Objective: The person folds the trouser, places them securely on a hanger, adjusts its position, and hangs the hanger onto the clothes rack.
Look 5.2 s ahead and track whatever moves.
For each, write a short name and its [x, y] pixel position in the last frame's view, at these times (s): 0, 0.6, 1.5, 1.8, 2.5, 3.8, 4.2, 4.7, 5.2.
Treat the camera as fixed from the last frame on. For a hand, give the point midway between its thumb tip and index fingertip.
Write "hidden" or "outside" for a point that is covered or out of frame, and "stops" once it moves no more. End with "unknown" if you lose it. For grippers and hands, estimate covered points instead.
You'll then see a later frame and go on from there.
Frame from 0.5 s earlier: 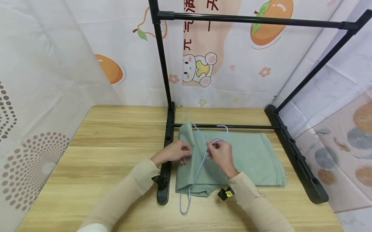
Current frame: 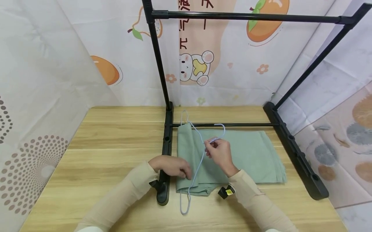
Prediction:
green trousers: [231, 158] [231, 158] [231, 159] [230, 159] [228, 159] [226, 158] [226, 157] [224, 158] [214, 155]
light blue wire hanger: [197, 157] [196, 157] [195, 157] [190, 157] [175, 156] [163, 157] stops
left hand: [186, 178] [185, 146] [185, 136] [182, 132] [171, 129] [162, 131] [162, 131] [163, 130] [164, 128]
right hand: [204, 144] [202, 144] [197, 150] [190, 155] [171, 169] [188, 146] [187, 151] [175, 146] [169, 136]

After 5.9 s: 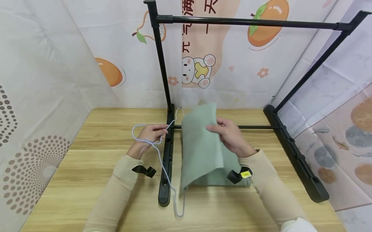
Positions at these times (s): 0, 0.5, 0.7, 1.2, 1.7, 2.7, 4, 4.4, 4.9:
green trousers: [206, 150] [214, 159] [213, 163] [213, 164] [217, 162] stops
light blue wire hanger: [163, 157] [166, 156] [167, 158] [168, 157] [170, 156] [171, 156] [174, 155] [177, 154] [179, 154]
left hand: [165, 129] [167, 130] [168, 131] [169, 131] [171, 130] [173, 130] [176, 129] [178, 128] [180, 129]
right hand: [204, 127] [235, 147] [233, 160] [230, 143] [238, 145] [241, 162] [228, 157] [201, 158] [179, 162]

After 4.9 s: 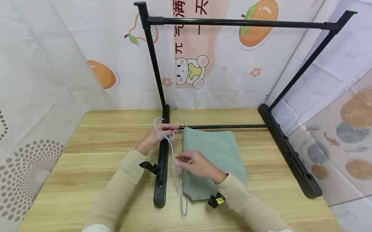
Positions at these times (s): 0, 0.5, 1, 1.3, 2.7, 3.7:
green trousers: [213, 161] [213, 161] [212, 161] [214, 160] [202, 149] [222, 95]
light blue wire hanger: [174, 155] [176, 155] [176, 153] [180, 150] [214, 95] [231, 41]
left hand: [174, 130] [176, 130] [177, 127] [178, 122] [183, 80] [204, 32]
right hand: [174, 163] [170, 164] [170, 162] [174, 156] [222, 99] [253, 33]

